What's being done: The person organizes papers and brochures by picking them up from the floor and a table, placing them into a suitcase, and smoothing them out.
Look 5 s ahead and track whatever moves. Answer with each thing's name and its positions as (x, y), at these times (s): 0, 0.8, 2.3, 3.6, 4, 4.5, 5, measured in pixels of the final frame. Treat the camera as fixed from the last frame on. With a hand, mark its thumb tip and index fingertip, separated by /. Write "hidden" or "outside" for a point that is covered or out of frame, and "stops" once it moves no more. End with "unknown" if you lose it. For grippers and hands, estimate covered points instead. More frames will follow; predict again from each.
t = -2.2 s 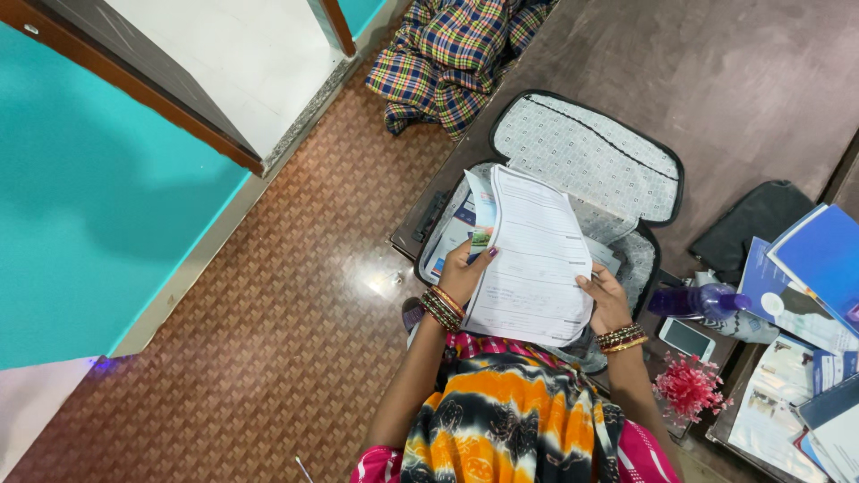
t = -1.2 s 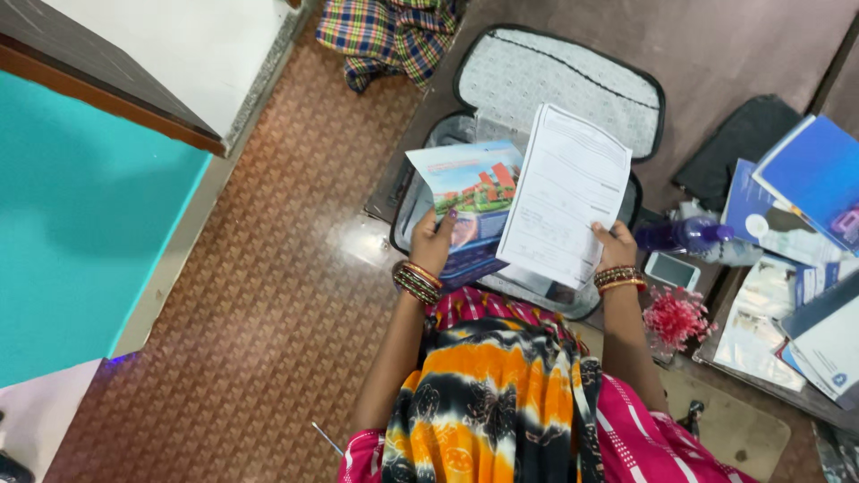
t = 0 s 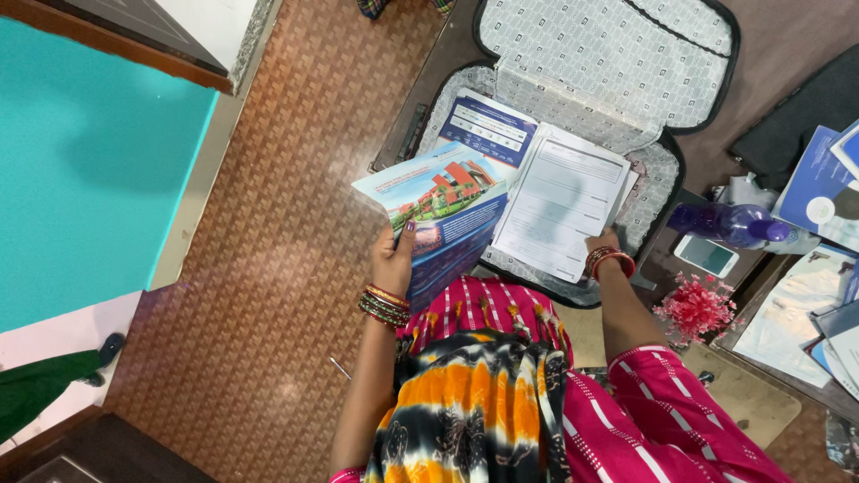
white printed forms: (561, 204) (571, 179) stops
blue brochure with orange building photo: (447, 217) (531, 232) (527, 204) (516, 185) (535, 179) (483, 217) (518, 229)
left hand: (410, 223)/(416, 211) (475, 243)/(482, 228) (437, 208)/(436, 199) (443, 202)/(445, 193) (451, 218)/(441, 201) (460, 248)/(460, 229) (458, 236)/(463, 223)
right hand: (583, 232)/(591, 223) (579, 223)/(574, 205) (596, 257)/(600, 240) (544, 267)/(548, 252) (578, 241)/(582, 227) (554, 260)/(538, 253) (565, 246)/(570, 226)

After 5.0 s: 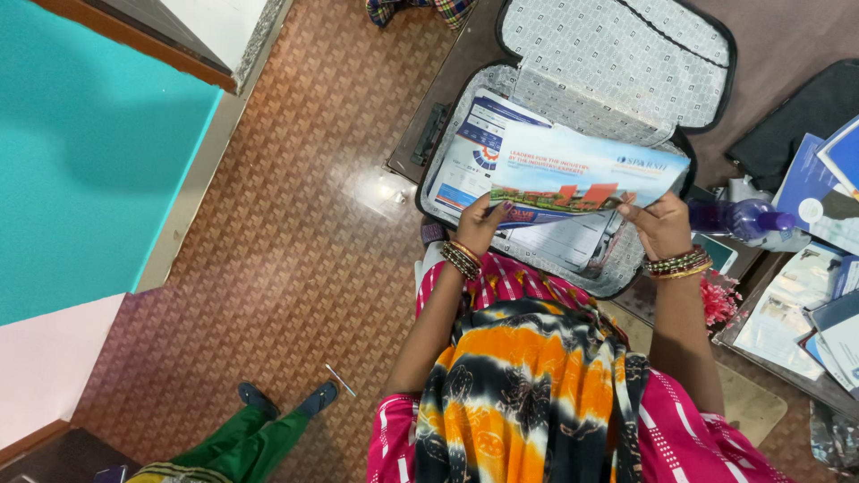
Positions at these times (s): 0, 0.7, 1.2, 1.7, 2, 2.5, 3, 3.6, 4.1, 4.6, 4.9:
blue brochure with orange building photo: (570, 195) (553, 210) (538, 160) (532, 155) (529, 163) (515, 158) (517, 159) (512, 150) (500, 157) stops
left hand: (507, 206)/(510, 194) (505, 232)/(501, 229) (488, 184)/(483, 181) (494, 185)/(467, 170) (507, 196)/(482, 183) (507, 200)/(484, 188) (514, 201)/(491, 187) (514, 200)/(495, 186) (505, 205)/(491, 188) (459, 268)/(459, 257) (392, 322)/(395, 312)
right hand: (623, 207)/(627, 188) (585, 200)/(585, 188) (563, 184)/(562, 175) (556, 173)/(556, 168) (546, 188)/(547, 185) (541, 195)/(551, 190) (529, 208)/(517, 177) (512, 221)/(500, 211) (534, 208)/(520, 195) (554, 255)/(549, 242) (475, 324)/(469, 310)

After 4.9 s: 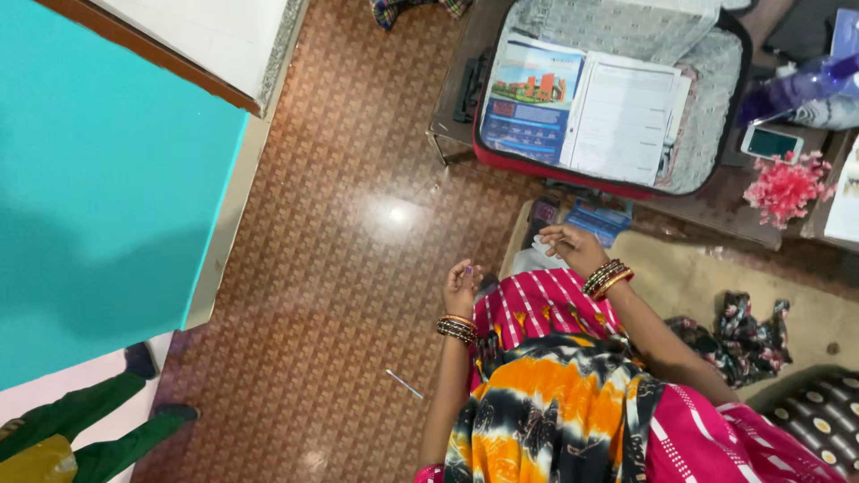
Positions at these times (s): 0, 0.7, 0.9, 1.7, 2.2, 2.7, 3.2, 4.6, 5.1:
blue brochure with orange building photo: (596, 219) (596, 219) (596, 219) (596, 219) (596, 219) (596, 219) (596, 219) (683, 152) (652, 165)
left hand: (471, 265)/(470, 258) (483, 326)/(485, 317) (508, 340)/(509, 331) (656, 477)/(657, 464) (664, 403)/(664, 395) (673, 357)/(675, 349) (699, 308)/(692, 301) (607, 221)/(601, 217) (608, 216)/(600, 214)
right hand: (557, 240)/(548, 230) (605, 361)/(598, 347) (629, 399)/(625, 385) outside (722, 475)/(719, 460) (755, 395)/(751, 379) (760, 311)/(745, 301) (650, 173)/(637, 164) (629, 208)/(624, 206)

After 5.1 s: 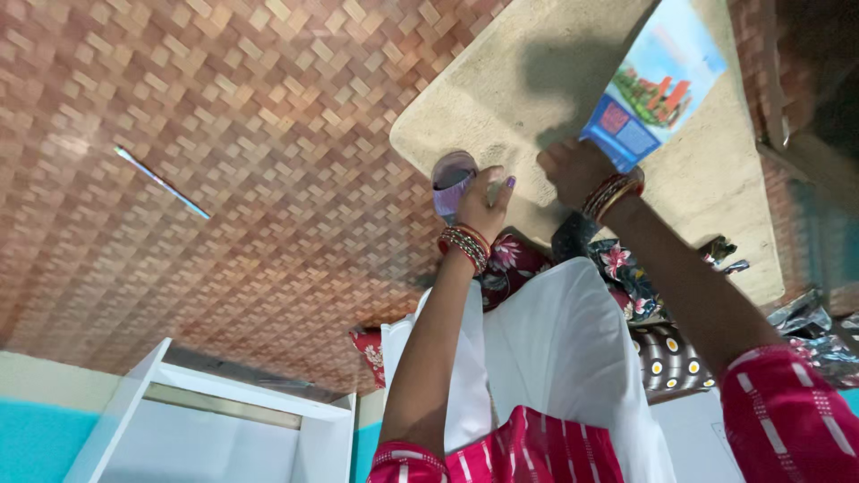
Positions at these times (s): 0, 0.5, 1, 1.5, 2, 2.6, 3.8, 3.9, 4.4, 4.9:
blue brochure with orange building photo: (647, 101) (483, 342) outside hidden hidden hidden outside outside outside outside
left hand: (511, 182)/(500, 166) (465, 353)/(458, 331) outside unknown
right hand: (556, 177)/(550, 167) outside outside unknown

